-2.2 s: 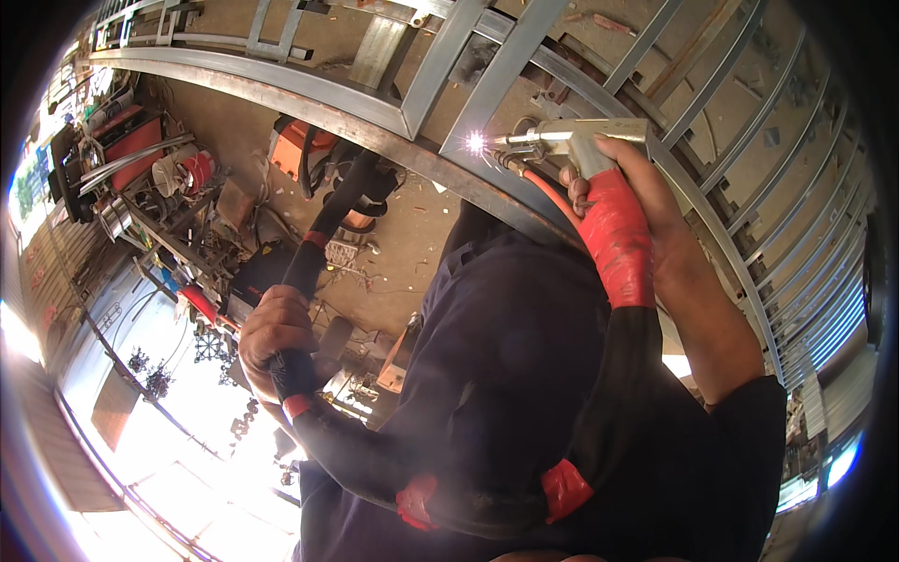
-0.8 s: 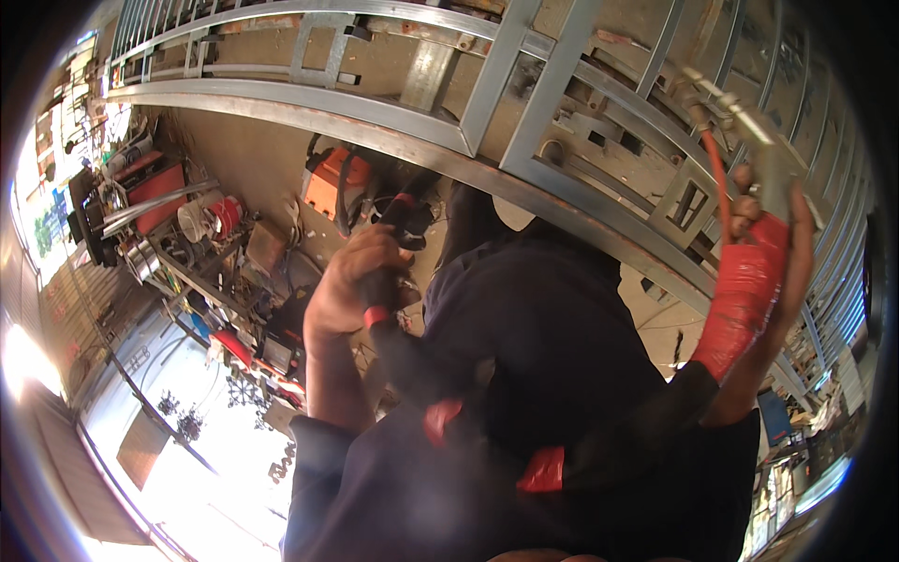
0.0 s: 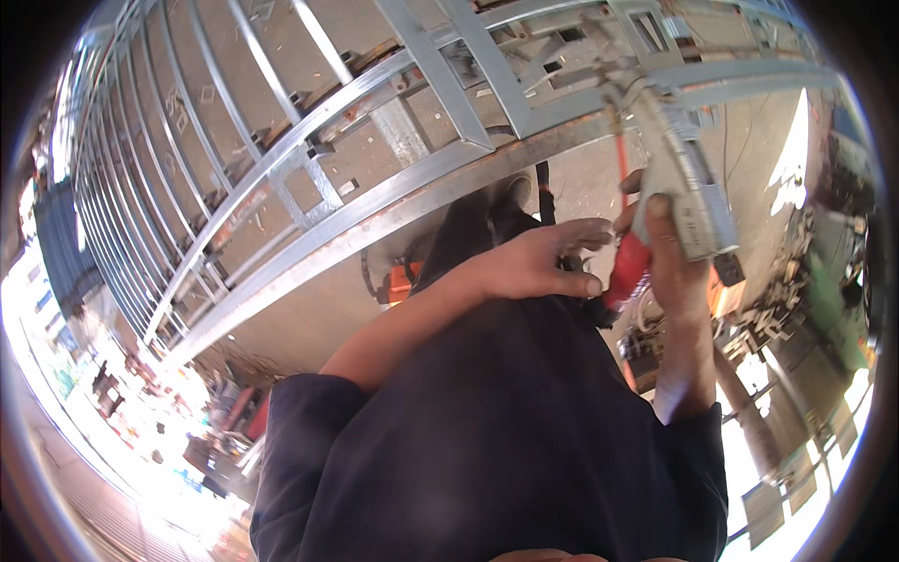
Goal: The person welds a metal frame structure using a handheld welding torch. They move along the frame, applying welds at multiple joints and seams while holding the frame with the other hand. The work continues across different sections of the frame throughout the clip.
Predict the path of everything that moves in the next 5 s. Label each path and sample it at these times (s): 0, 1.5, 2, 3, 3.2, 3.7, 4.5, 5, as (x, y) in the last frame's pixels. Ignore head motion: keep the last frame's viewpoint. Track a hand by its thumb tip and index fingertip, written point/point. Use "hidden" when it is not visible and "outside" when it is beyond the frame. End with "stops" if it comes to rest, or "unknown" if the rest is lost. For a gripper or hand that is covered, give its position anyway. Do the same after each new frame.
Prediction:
handheld welding torch with red-taped grip: (677, 183) (553, 224) (556, 225) (552, 232) (551, 234) (548, 239) (546, 246) (545, 248)
black welding cable with red tape bands: (579, 274) (478, 236) (480, 234) (477, 239) (477, 240) (476, 244) (472, 249) (470, 251)
left hand: (594, 291)/(604, 237) (505, 331)/(518, 310) (505, 328)/(516, 313) (501, 338)/(517, 319) (499, 340)/(514, 325) (496, 341)/(510, 327) (492, 348)/(504, 337) (488, 353)/(505, 336)
right hand: (649, 196)/(641, 169) (532, 222)/(523, 226) (528, 224)/(524, 221) (524, 232)/(519, 230) (523, 234)/(518, 233) (522, 239)/(517, 236) (518, 247)/(507, 256) (515, 249)/(513, 244)

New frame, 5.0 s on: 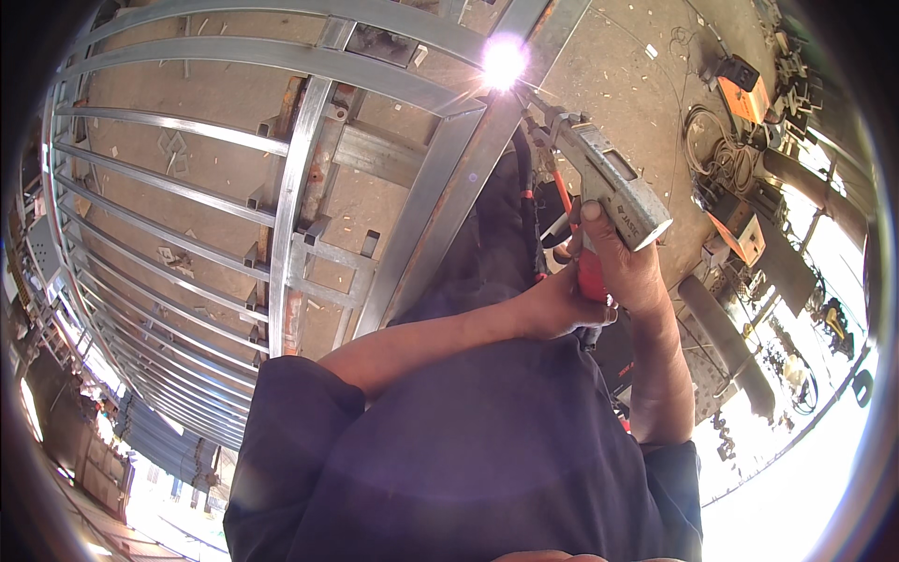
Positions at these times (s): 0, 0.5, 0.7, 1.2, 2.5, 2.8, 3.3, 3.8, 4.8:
handheld welding torch with red-taped grip: (605, 177) (603, 181) (601, 182) (600, 185) (628, 194) (626, 173) (603, 148) stops
left hand: (610, 317)/(614, 288) (606, 325)/(610, 288) (606, 326)/(610, 292) (604, 328)/(610, 295) (609, 332)/(616, 294) (615, 319)/(620, 275) (619, 298)/(621, 256) (619, 293)/(621, 263) (620, 299)/(624, 266)
right hand: (583, 203)/(572, 195) (579, 208)/(573, 206) (577, 210)/(573, 211) (577, 206)/(569, 215) (597, 227)/(595, 204) (597, 206)/(592, 192) (578, 175)/(578, 164) (580, 167)/(575, 179) (576, 169)/(574, 181)

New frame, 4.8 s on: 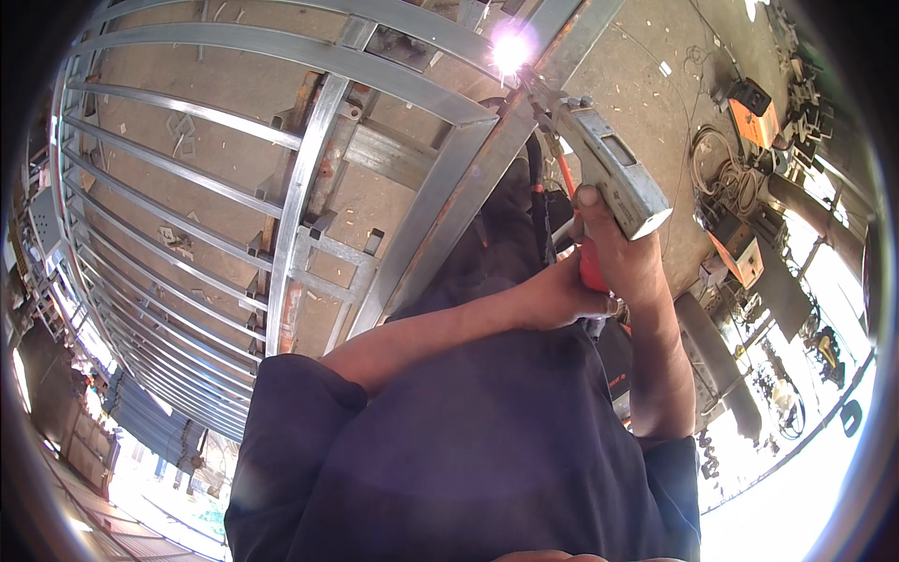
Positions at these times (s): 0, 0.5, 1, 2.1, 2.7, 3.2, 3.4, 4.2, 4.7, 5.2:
handheld welding torch with red-taped grip: (605, 166) (710, 116) outside outside outside outside outside (531, 1) outside hidden
black welding cable with red tape bands: (541, 225) (555, 187) (673, 46) (659, 36) (655, 47) (654, 46) (656, 46) (661, 55) (676, 60) (750, 23)
left hand: (614, 313)/(620, 281) (690, 288)/(687, 225) (544, 58)/(531, 49) outside outside outside outside outside outside (592, 65)/(554, 37)
right hand: (581, 186)/(578, 197) (653, 174)/(662, 146) outside (544, 14)/outside (543, 22)/outside (542, 22)/outside (541, 23)/outside (554, 29)/outside (583, 31)/outside unknown

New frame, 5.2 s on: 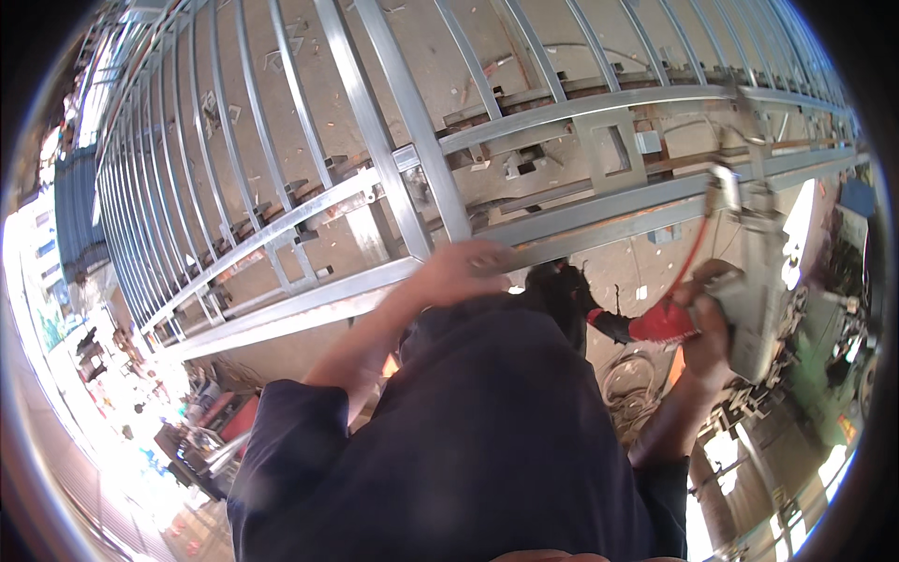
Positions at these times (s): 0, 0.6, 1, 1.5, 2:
black welding cable with red tape bands: (612, 326) (715, 363) (753, 284) (795, 224) (845, 178)
orange wire feeder with spool: hidden (449, 393) (449, 393) (534, 389) (736, 381)
left hand: (505, 281)/(507, 248) (577, 309)/(577, 290) (623, 288)/(607, 276) (683, 266)/(668, 256) (789, 242)/(774, 225)

